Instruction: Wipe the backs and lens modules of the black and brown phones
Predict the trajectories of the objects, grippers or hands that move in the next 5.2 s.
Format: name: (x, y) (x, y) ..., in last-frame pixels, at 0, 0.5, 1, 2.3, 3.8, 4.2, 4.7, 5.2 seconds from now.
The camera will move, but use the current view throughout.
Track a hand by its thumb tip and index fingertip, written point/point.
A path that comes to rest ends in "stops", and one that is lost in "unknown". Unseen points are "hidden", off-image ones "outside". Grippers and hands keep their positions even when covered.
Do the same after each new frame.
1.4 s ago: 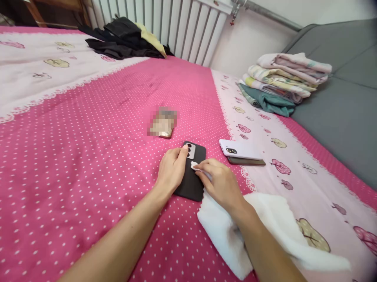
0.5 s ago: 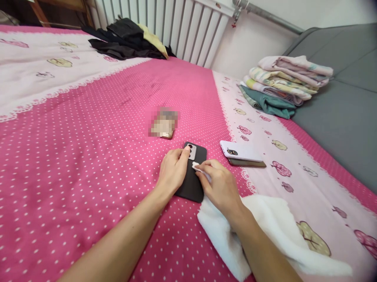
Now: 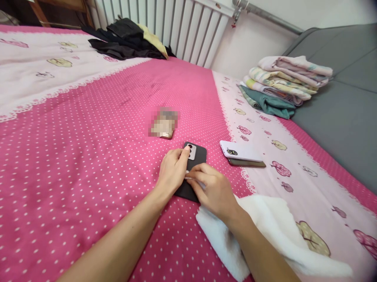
right hand: (191, 179)/(185, 178) (203, 169)/(199, 166) (185, 187)/(179, 187) (192, 176)/(186, 174) (207, 166)/(203, 164) (199, 171)/(193, 167) (191, 179)/(184, 178) (205, 167)/(203, 165)

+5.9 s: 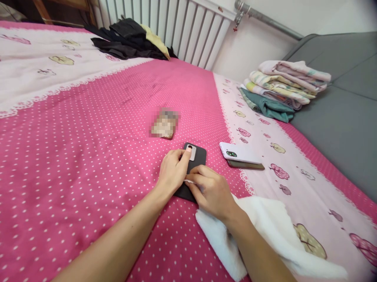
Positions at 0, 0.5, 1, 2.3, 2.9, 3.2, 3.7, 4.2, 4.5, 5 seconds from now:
black phone: (192, 167) (192, 173) (190, 175) (192, 167) (192, 173) (191, 174) (192, 168) (192, 173) stops
right hand: (190, 181)/(183, 179) (204, 169)/(201, 166) (193, 176)/(186, 173) (191, 180)/(183, 176) (202, 170)/(198, 166) (199, 172)/(193, 166) (192, 178)/(184, 174) (206, 169)/(202, 164) (195, 174)/(188, 169) (194, 175)/(187, 170)

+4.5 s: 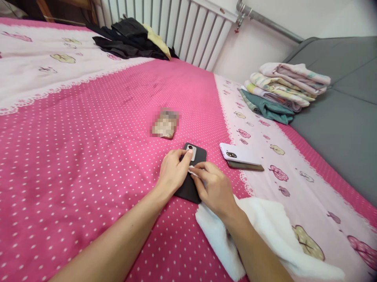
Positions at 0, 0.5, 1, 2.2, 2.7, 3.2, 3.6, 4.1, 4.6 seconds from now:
right hand: (196, 174)/(189, 169) (195, 175)/(188, 170) (208, 170)/(205, 165) stops

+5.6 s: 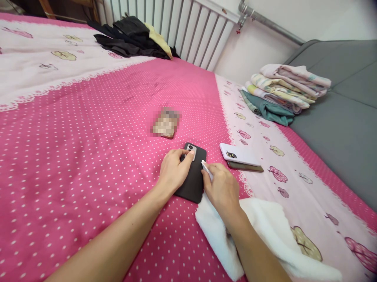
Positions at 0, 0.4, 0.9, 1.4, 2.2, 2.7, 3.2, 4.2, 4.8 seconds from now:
black phone: (191, 173) (192, 173) (192, 173) (192, 173) (192, 173) (192, 174) (192, 174) (191, 174) (193, 182)
white cloth: (263, 229) (263, 229) (262, 228) (263, 228) (262, 228) (262, 229) (262, 228) (263, 231) (271, 242)
left hand: (192, 152)/(192, 157) (192, 152)/(192, 157) (192, 152)/(192, 157) (192, 153)/(193, 157) (192, 152)/(192, 157) (192, 152)/(192, 157) (192, 152)/(192, 157) (192, 152)/(191, 155) (184, 161)/(184, 160)
right hand: (207, 171)/(204, 164) (207, 171)/(204, 164) (207, 171)/(204, 164) (207, 171)/(204, 165) (207, 171)/(204, 164) (206, 171)/(204, 165) (207, 171)/(204, 164) (206, 170)/(206, 161) (197, 190)/(199, 180)

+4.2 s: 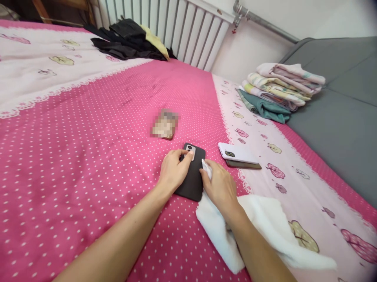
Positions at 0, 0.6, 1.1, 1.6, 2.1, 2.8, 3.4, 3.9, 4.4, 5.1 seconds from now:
black phone: (191, 173) (193, 181) (234, 164) (238, 166) (243, 167) stops
brown phone: (164, 125) (164, 125) (164, 125) (166, 123) (155, 141) outside outside outside outside outside
white cloth: (261, 226) (269, 236) (261, 222) (261, 221) (260, 220) outside outside (246, 275) outside outside
left hand: (191, 152)/(191, 155) (184, 161)/(184, 161) (161, 168)/(147, 148) (176, 135)/(153, 120) (165, 155)/(145, 141) outside/(87, 280) outside/(97, 259) outside/(104, 242) outside/(110, 239) outside/(117, 267)
right hand: (205, 170)/(206, 161) (197, 189)/(199, 180) (237, 173)/(234, 169) unknown

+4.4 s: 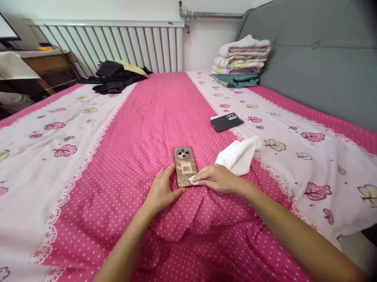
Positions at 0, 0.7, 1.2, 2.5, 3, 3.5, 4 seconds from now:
brown phone: (186, 166) (195, 172) stops
left hand: (183, 187)/(177, 165) (192, 197)/(185, 168) stops
right hand: (199, 181)/(191, 182) (209, 173)/(206, 169) (205, 147)/(200, 146) (196, 170)/(188, 167) (188, 172)/(181, 173) (204, 191)/(191, 198) (216, 180)/(206, 186)

